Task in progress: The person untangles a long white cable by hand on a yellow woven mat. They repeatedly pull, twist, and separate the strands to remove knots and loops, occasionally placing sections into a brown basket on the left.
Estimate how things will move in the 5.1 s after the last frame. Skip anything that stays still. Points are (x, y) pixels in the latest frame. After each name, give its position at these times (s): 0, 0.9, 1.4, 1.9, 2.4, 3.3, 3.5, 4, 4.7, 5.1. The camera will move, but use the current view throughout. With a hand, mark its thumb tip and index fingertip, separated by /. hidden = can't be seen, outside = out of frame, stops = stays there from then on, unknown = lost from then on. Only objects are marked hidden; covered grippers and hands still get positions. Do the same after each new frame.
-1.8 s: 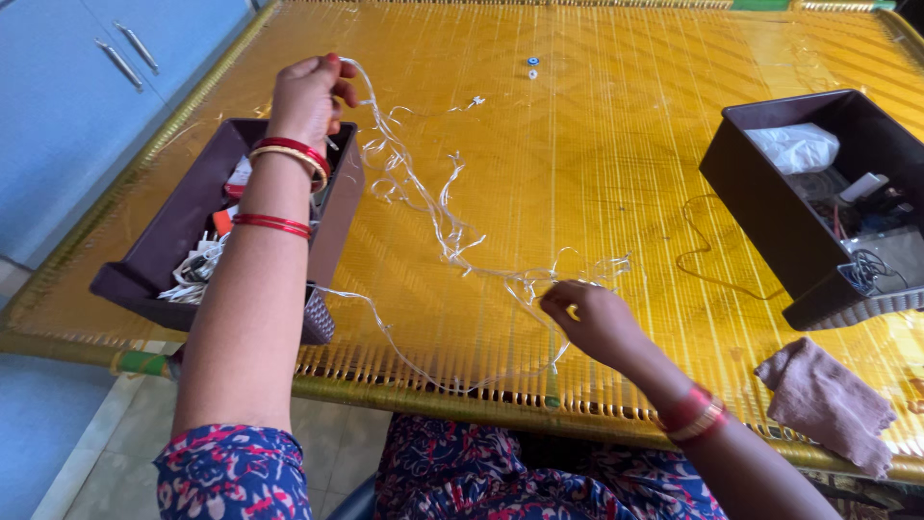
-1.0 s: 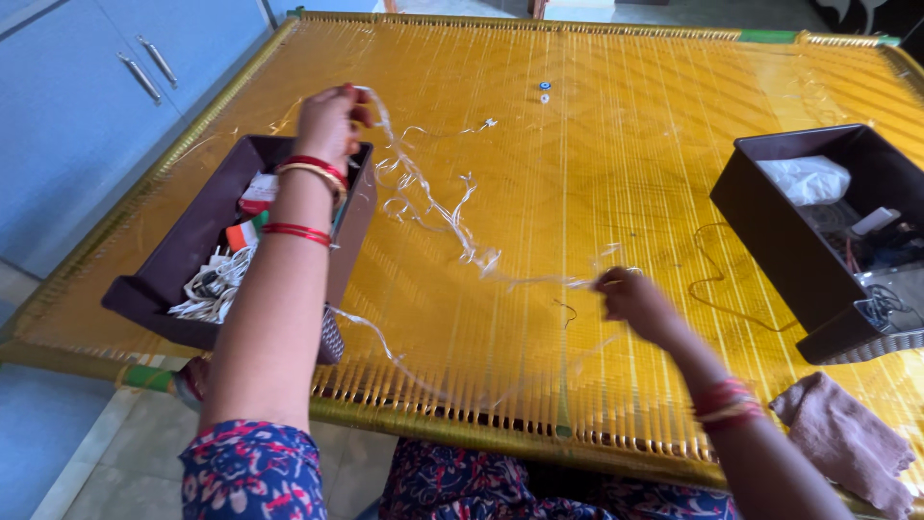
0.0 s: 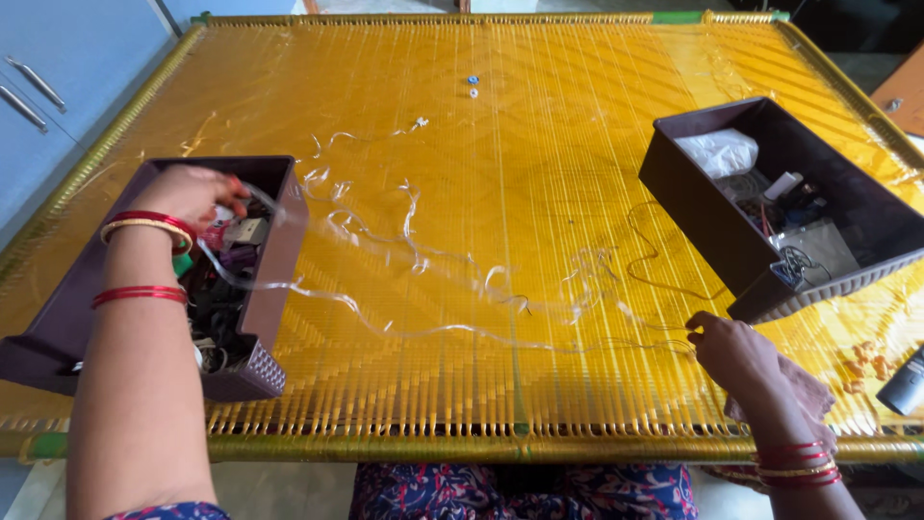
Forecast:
left hand: (227, 192)/(242, 197) (563, 297)/(555, 292) (568, 284)/(565, 282) (554, 279)/(557, 277) (555, 281)/(546, 280) (548, 272)/(556, 261) (543, 272)/(556, 257) (549, 271)/(551, 260) (559, 281)/(556, 291) (523, 244)/(532, 252)
right hand: (688, 335)/(691, 325) (592, 280)/(593, 276) (599, 274)/(604, 259) (561, 281)/(563, 272) (567, 288)/(573, 283) (583, 275)/(585, 277) (588, 277)/(588, 278) (563, 280)/(567, 268) (572, 280)/(570, 276) (566, 289)/(567, 287)

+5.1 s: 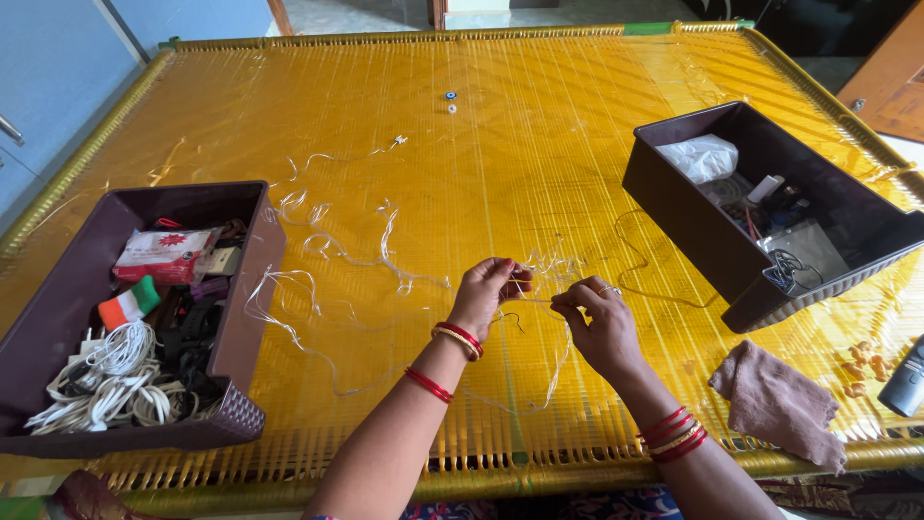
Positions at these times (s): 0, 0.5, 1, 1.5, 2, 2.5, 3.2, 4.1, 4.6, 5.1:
long thin white cable: (442, 282) (439, 285) (443, 285) (444, 286) (436, 283) (422, 280) (491, 273) (439, 287) (477, 266) (483, 284)
left hand: (509, 261)/(518, 269) (513, 266)/(521, 272) (540, 293)/(538, 275) (538, 303)/(542, 254) (525, 314)/(532, 250) (508, 288)/(513, 251) (483, 257)/(480, 232) (382, 270)/(394, 256) (381, 248)/(380, 248) (377, 226)/(380, 226)
right hand: (557, 306)/(558, 304) (561, 303)/(562, 294) (562, 304)/(562, 286) (586, 307)/(571, 289) (591, 257)/(566, 248) (599, 256)/(583, 235) (601, 244)/(596, 239) (655, 259)/(649, 264) (710, 293)/(702, 292) (694, 302)/(686, 297)

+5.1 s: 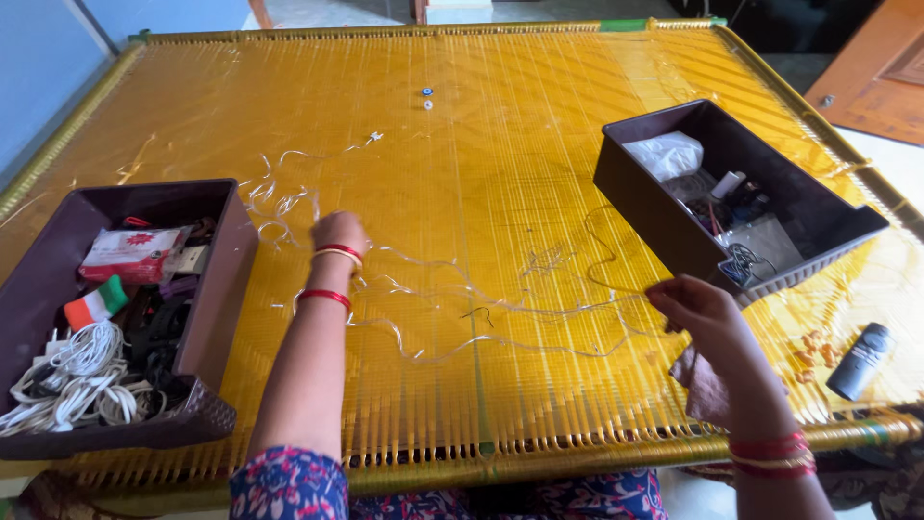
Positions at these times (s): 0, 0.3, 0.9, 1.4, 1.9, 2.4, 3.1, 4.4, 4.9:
long thin white cable: (455, 282) (447, 275) (440, 271) (414, 277) (400, 274) (390, 271) (460, 286) (477, 281) (474, 277)
left hand: (352, 223)/(354, 223) (533, 277)/(528, 270) (529, 245)/(532, 250) (501, 265)/(510, 260) (493, 259)/(513, 262) (464, 246)/(484, 246) (460, 247)/(482, 240) (462, 269)/(463, 248) (413, 260)/(422, 237)
right hand: (657, 300)/(650, 294) (647, 282)/(640, 279) (589, 343)/(569, 314) (637, 297)/(626, 282) (533, 282)/(533, 259) (534, 269)/(538, 264) (488, 324)/(499, 257) (653, 188)/(650, 182) (790, 155)/(783, 151)

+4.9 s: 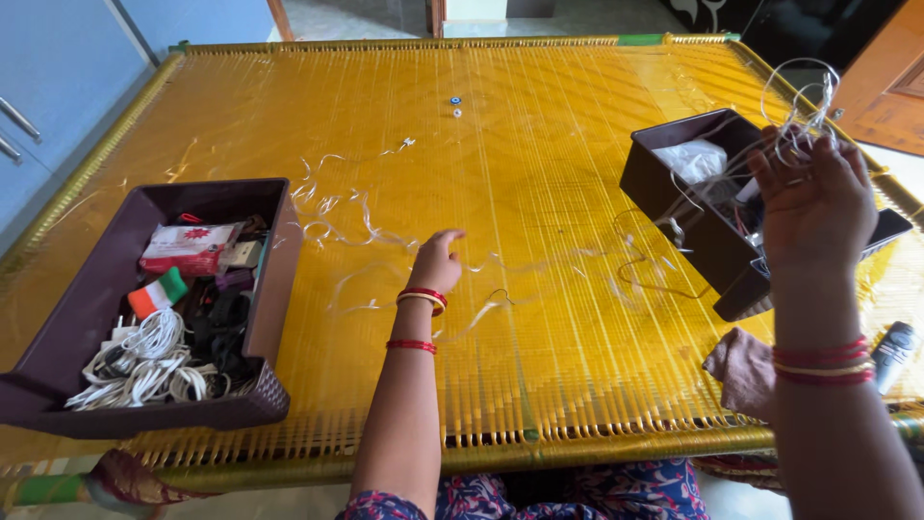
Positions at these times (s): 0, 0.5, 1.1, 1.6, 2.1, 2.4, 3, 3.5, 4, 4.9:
long thin white cable: (520, 266) (526, 289) (543, 240) (528, 265) (495, 308) (501, 315) (526, 324) (543, 239) (558, 243) (580, 305)
left hand: (453, 253)/(462, 231) (436, 260)/(438, 248) (326, 187)/(324, 189) (210, 206)/(211, 214) (346, 188)/(348, 187) (451, 301)/(454, 288) (507, 347)/(498, 334) (476, 217)/(477, 222) (476, 222)/(473, 224) (578, 225)/(574, 220)
right hand: (831, 146)/(825, 143) (866, 193)/(850, 192) outside outside (815, 324)/(814, 291) (635, 359)/(647, 338) (687, 301)/(692, 294) (750, 257)/(743, 255) (730, 267)/(726, 259) (627, 301)/(625, 285)

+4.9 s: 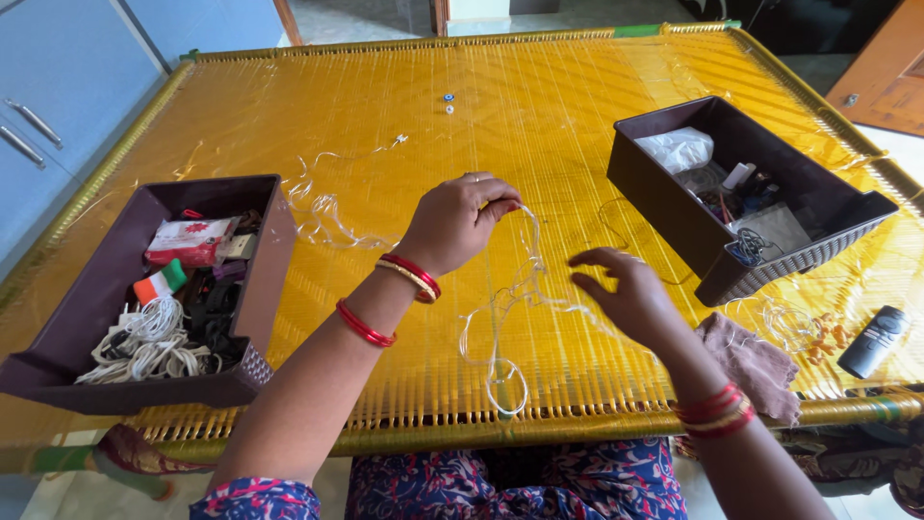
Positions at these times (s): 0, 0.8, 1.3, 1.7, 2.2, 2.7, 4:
long thin white cable: (520, 282) (526, 253) (503, 258) (510, 258) (496, 254) (475, 292) (464, 302)
left hand: (515, 206)/(513, 201) (442, 186)/(441, 186) (414, 185)/(410, 185) (415, 185)/(411, 186) (396, 224)/(397, 224) (582, 291)/(578, 269) (584, 293)/(586, 288)
right hand: (575, 280)/(575, 265) (616, 268)/(608, 273) (633, 295)/(624, 274) (620, 300)/(618, 290) (631, 277)/(631, 273) (602, 283)/(600, 278) (599, 277)/(591, 284)

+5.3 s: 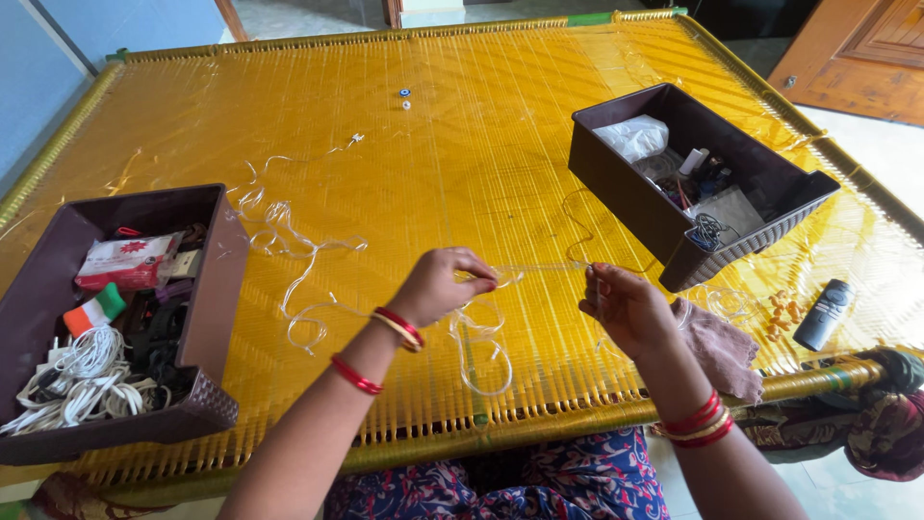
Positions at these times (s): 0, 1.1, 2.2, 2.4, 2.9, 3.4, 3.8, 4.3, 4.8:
long thin white cable: (469, 311) (443, 290) (435, 317) (433, 304) (446, 261) (456, 274) (460, 279) (469, 260) (469, 252)
left hand: (494, 287)/(494, 282) (437, 284)/(438, 286) (438, 325)/(432, 310) (421, 294)/(425, 294) (282, 225)/(285, 229) (251, 237)/(251, 245) (367, 247)/(368, 250) (476, 265)/(467, 269) (470, 253)/(479, 263)
right hand: (606, 268)/(600, 276) (637, 303)/(630, 286) (552, 272)/(549, 281) (561, 271)/(560, 280) (625, 271)/(620, 271) (647, 297)/(644, 302) (579, 289)/(580, 283) (501, 278)/(513, 275) (493, 273)/(504, 269)

